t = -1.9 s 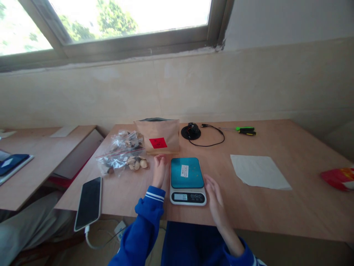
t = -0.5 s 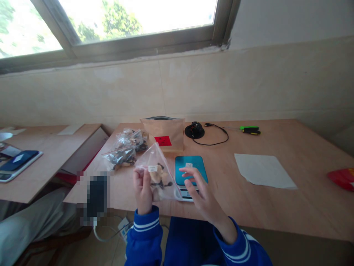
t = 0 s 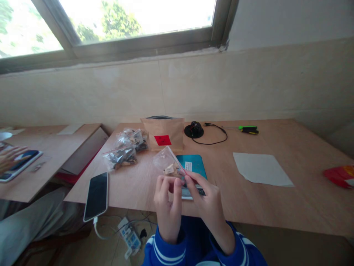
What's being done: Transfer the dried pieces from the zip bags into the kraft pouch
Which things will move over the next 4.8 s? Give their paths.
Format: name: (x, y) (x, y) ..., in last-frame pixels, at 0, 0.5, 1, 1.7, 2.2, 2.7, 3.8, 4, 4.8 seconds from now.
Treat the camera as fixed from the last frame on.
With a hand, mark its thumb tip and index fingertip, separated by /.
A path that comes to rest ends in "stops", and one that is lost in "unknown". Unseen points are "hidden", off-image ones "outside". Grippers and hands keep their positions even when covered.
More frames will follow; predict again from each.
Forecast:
clear zip bag with white label: (170, 168) (171, 174) (173, 174) (194, 176) (184, 172) (184, 173) (177, 168) (177, 166) (156, 160)
pale dried slices: (174, 171) hidden hidden (193, 174) (179, 176) (180, 179) (179, 167) (179, 165) (186, 165)
left hand: (175, 180)/(178, 184) (178, 179)/(181, 187) (186, 184)/(187, 189) (170, 173)/(172, 168) (170, 168)/(175, 164) (170, 168)/(173, 163) (177, 177)/(164, 157) (171, 174)/(162, 158) (143, 167)/(140, 161)
right hand: (186, 179)/(181, 175) (184, 187)/(179, 180) (188, 186)/(183, 185) (213, 158)/(218, 157) (198, 166)/(191, 163) (183, 169)/(181, 160) unknown

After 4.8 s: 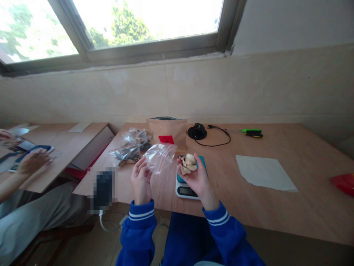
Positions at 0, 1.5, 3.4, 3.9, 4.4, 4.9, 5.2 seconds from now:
clear zip bag with white label: (159, 158) (141, 168) (148, 173) (143, 179) (143, 175) (143, 168) (143, 168)
pale dried slices: (188, 164) (162, 116) hidden hidden hidden hidden hidden
clear zip bag with red seal: (125, 155) (125, 155) (125, 155) (122, 155) (113, 148) (160, 151) (174, 148)
bunch of dark dried pieces: (128, 156) (128, 156) (128, 156) (122, 158) (117, 153) (165, 161) (167, 160)
left hand: (148, 165)/(145, 159) (171, 134)/(171, 135) (158, 172)/(154, 164) (161, 175)/(158, 167) unknown
right hand: (192, 153)/(187, 157) (156, 105)/(161, 108) (143, 145)/(139, 148) (127, 156)/(129, 148) (124, 151)/(122, 145) (164, 151)/(167, 152) (177, 155)/(178, 158)

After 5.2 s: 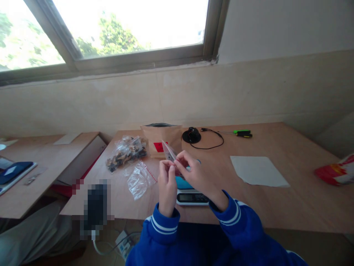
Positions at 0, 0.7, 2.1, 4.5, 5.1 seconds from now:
clear zip bag with red seal: (171, 155) (172, 162) (190, 155) (156, 109) (161, 107)
bunch of dark dried pieces: (165, 168) (171, 164) (193, 159) (153, 120) (155, 122)
left hand: (172, 163)/(175, 167) (183, 166)/(185, 174) (179, 179)/(184, 191) (149, 98)/(149, 101) (154, 96)/(158, 103)
right hand: (175, 162)/(176, 165) (187, 172)/(183, 168) (204, 137)/(203, 139) (167, 131)/(165, 133) (169, 128)/(173, 123)

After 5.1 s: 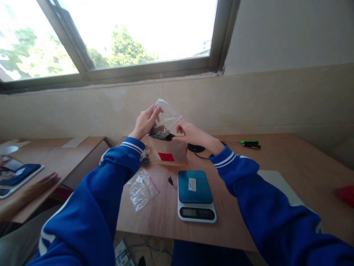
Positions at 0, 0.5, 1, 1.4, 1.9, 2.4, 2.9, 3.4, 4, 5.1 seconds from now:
clear zip bag with red seal: (166, 118) (168, 119) (169, 119) (171, 116) (170, 112) (171, 113) (158, 109) (152, 113) (139, 131) (126, 148)
bunch of dark dried pieces: (160, 133) (162, 132) (163, 132) (163, 131) (161, 127) (160, 128) (169, 122) (169, 121) (172, 124) hidden
left hand: (160, 107)/(163, 113) (160, 106)/(163, 113) (160, 107)/(163, 115) (160, 103)/(164, 108) (159, 99)/(163, 109) (161, 97)/(164, 106) (143, 97)/(151, 103) (138, 105)/(145, 110) (121, 125)/(129, 129) (105, 150)/(113, 148)
right hand: (174, 138)/(178, 134) (176, 135)/(172, 134) (177, 131)/(165, 129) (177, 132)/(169, 130) (166, 132)/(155, 118) (162, 131)/(152, 127) (165, 129)/(162, 119) (166, 126)/(166, 116) (169, 127)/(169, 119) (169, 172)/(163, 174)

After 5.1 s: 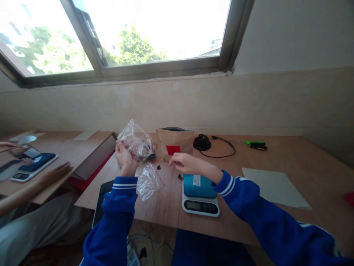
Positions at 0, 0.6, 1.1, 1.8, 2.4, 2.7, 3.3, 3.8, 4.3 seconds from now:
clear zip bag with red seal: (136, 141) (133, 146) (136, 147) (136, 148) (136, 147) (133, 148) (137, 147) stops
small dark dried piece: (159, 168) (159, 168) (159, 168) (162, 164) (165, 166) (163, 150) hidden hidden hidden
left hand: (117, 141)/(125, 140) (115, 147)/(122, 146) (120, 148)/(127, 148) (120, 149)/(127, 148) (121, 148)/(127, 148) (118, 149)/(124, 148) (120, 146)/(127, 146) stops
right hand: (176, 165)/(170, 167) (166, 164)/(161, 164) unknown

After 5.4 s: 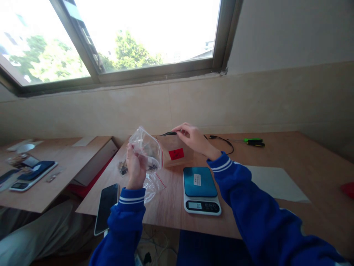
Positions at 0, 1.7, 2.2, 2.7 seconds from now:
clear zip bag with red seal: (147, 149) (199, 171) (193, 166) (189, 166)
left hand: (130, 142)/(137, 146) (178, 166)/(182, 162) (174, 169)/(176, 163) (169, 171)/(169, 164)
right hand: (177, 134)/(172, 134) (178, 178)/(174, 173) (175, 177)/(174, 178) (176, 179)/(175, 179)

